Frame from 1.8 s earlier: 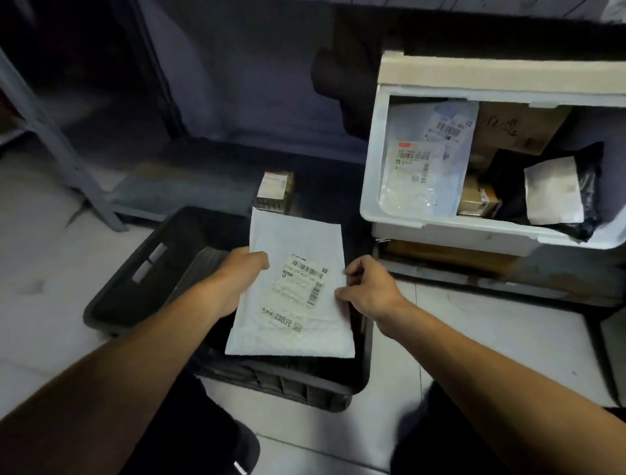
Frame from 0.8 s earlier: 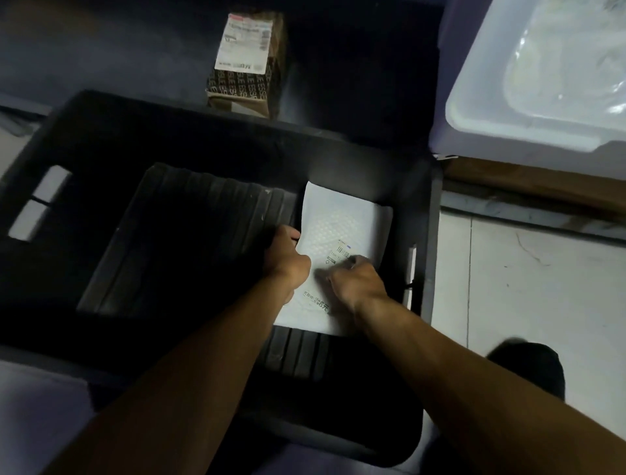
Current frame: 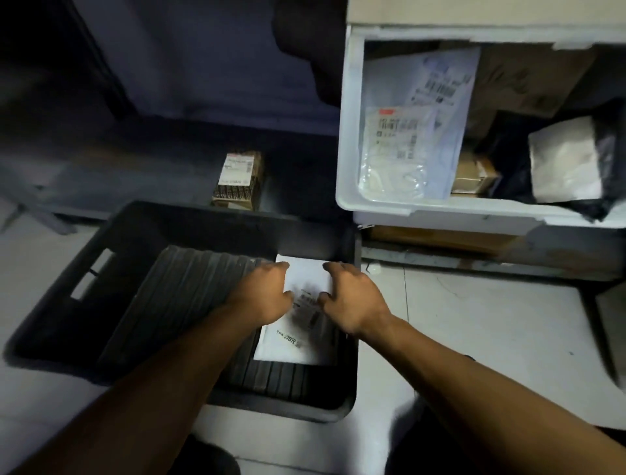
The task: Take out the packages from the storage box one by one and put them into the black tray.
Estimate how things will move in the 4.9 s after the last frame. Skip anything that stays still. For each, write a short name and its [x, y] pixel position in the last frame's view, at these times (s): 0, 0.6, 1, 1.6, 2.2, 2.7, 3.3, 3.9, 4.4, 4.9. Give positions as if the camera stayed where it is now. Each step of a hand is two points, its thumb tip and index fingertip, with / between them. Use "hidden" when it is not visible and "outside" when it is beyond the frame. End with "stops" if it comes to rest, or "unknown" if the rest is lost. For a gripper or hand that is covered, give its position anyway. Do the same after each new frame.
small silvery pouch with red-marked label: [396, 154] [396, 154] [396, 154] [391, 157] [446, 132] [391, 167] [400, 165] [352, 191] [293, 262] [305, 280]
left hand: [290, 289]/[284, 263] [386, 272]/[387, 223] [413, 228]/[412, 194] [401, 210]/[399, 190] [465, 149]/[432, 125] [388, 162]/[408, 145] [440, 146]/[435, 144] [325, 186]/[338, 181] [258, 261]/[266, 253] [275, 279]/[285, 273]
right hand: [318, 293]/[326, 264] [465, 288]/[465, 235] [462, 230]/[467, 191] [425, 155]/[433, 143] [465, 147]/[470, 140] [432, 165]/[443, 151] [415, 160]/[408, 160] [397, 186]/[417, 174] [325, 266]/[317, 265] [306, 283]/[306, 283]

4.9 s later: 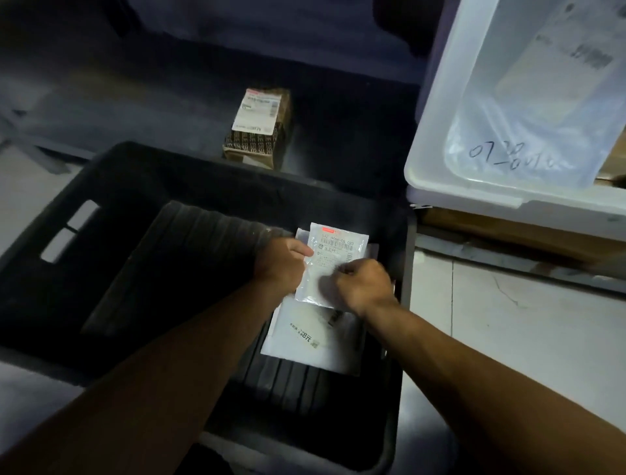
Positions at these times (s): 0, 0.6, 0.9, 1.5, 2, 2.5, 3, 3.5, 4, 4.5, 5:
small silvery pouch with red-marked label: [331, 264] [345, 261] [335, 266] stops
pale blue mailer with handwritten numbers: [543, 93] [543, 93] [543, 93] [543, 93] [543, 93] [545, 72] outside outside outside outside outside
left hand: [295, 262]/[308, 255] [318, 264]/[328, 261] [309, 253]/[316, 242] [343, 252]/[348, 161] [541, 206]/[568, 89] [467, 181]/[468, 141] [536, 183]/[529, 126] outside outside [574, 104]/[585, 57] [603, 84]/outside
right hand: [335, 274]/[334, 272] [328, 276]/[331, 280] [326, 261]/[339, 251] [468, 297]/[475, 205] outside [611, 94]/[611, 81] outside outside outside outside outside

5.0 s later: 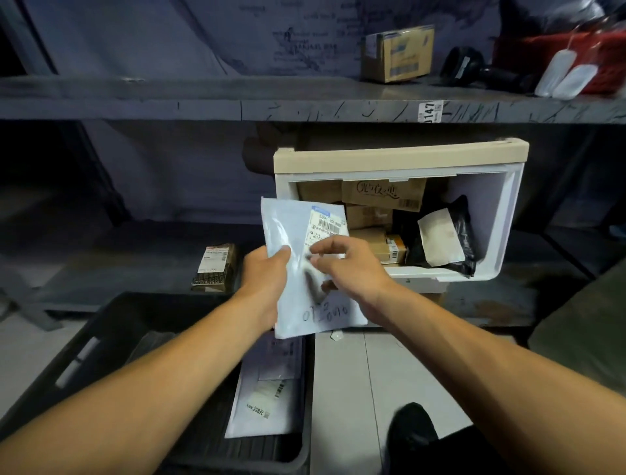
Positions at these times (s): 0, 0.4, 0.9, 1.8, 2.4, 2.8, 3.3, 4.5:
pale blue mailer with handwritten numbers: [311, 267] [257, 299] [241, 350] [273, 365] [275, 372] stops
left hand: [288, 250]/[298, 248] [234, 280]/[240, 278] [210, 330]/[212, 331] [250, 363]/[257, 356] [245, 345]/[245, 336] [246, 336]/[243, 299] [290, 306]/[291, 265] [341, 265]/[342, 240]
right hand: [312, 258]/[310, 254] [299, 288]/[299, 283] [280, 333]/[272, 335] [267, 357]/[278, 352] [266, 345]/[275, 333] [272, 338]/[278, 308] [325, 304]/[326, 271] [415, 236]/[447, 239]

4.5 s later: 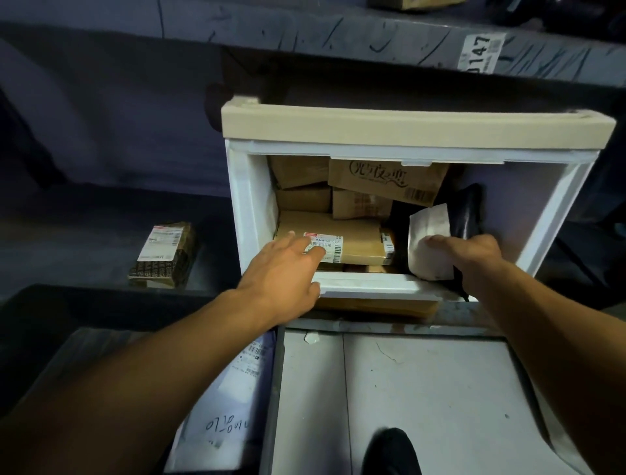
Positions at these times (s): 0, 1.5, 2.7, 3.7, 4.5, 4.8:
black plastic package with white label: [440, 241] [418, 285] [305, 244] [283, 253] [254, 270] [277, 335]
left hand: [320, 277]/[324, 241] [392, 273]/[397, 277] [308, 243]/[304, 217] [217, 231]/[234, 228] [207, 258]/[209, 234] [217, 307]/[228, 293]
right hand: [421, 237]/[458, 242] [464, 295]/[448, 283] [283, 251]/[292, 223] [306, 247]/[323, 219] [354, 272]/[333, 232] [335, 224]/[322, 242]

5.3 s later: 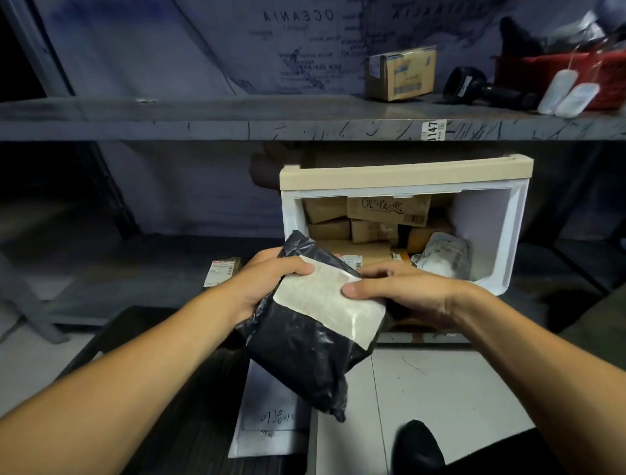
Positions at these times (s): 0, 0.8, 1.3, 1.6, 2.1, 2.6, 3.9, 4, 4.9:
black plastic package with white label: [311, 321] [320, 252] [275, 280] [253, 321] [248, 366] [274, 361] [283, 373] stops
left hand: [309, 269]/[310, 269] [310, 260]/[307, 252] [253, 277]/[257, 268] [234, 315]/[234, 309] [226, 357]/[226, 354] [263, 361]/[269, 359] [308, 321]/[307, 280] [319, 310]/[318, 273] [373, 271]/[363, 262]
right hand: [340, 296]/[340, 299] [345, 237]/[343, 239] [293, 269]/[294, 266] [270, 310]/[283, 300] [259, 353]/[275, 350] [271, 373]/[282, 348] [325, 317]/[322, 283] [342, 308]/[339, 273] [424, 254]/[439, 245]

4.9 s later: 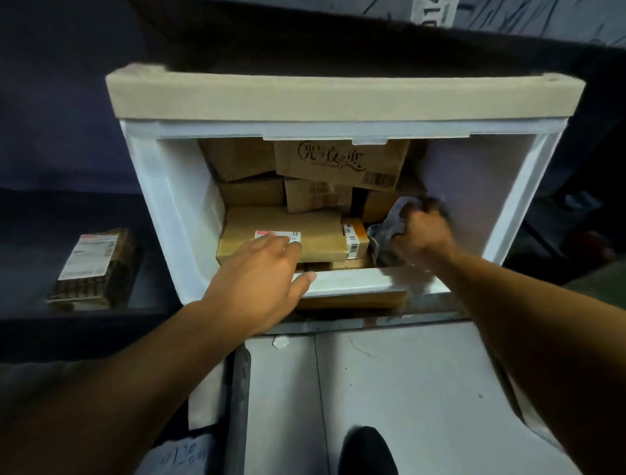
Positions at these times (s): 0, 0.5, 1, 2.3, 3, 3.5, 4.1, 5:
small crumpled white plastic package: [395, 230] [401, 231] [389, 267] [271, 211] [217, 243] [239, 237] [149, 276] [182, 366]
left hand: [315, 267]/[300, 249] [298, 265]/[284, 246] [325, 317]/[304, 249] [158, 237]/[150, 236] [170, 233]/[197, 228] [232, 229]/[260, 241] [27, 283]/[77, 274] [122, 381]/[130, 371]
right hand: [389, 230]/[407, 214] [423, 220]/[428, 207] [429, 234]/[426, 231] [323, 231]/[315, 241] [246, 262]/[243, 279] [210, 264]/[178, 294] [158, 316]/[184, 296] [189, 395]/[189, 393]

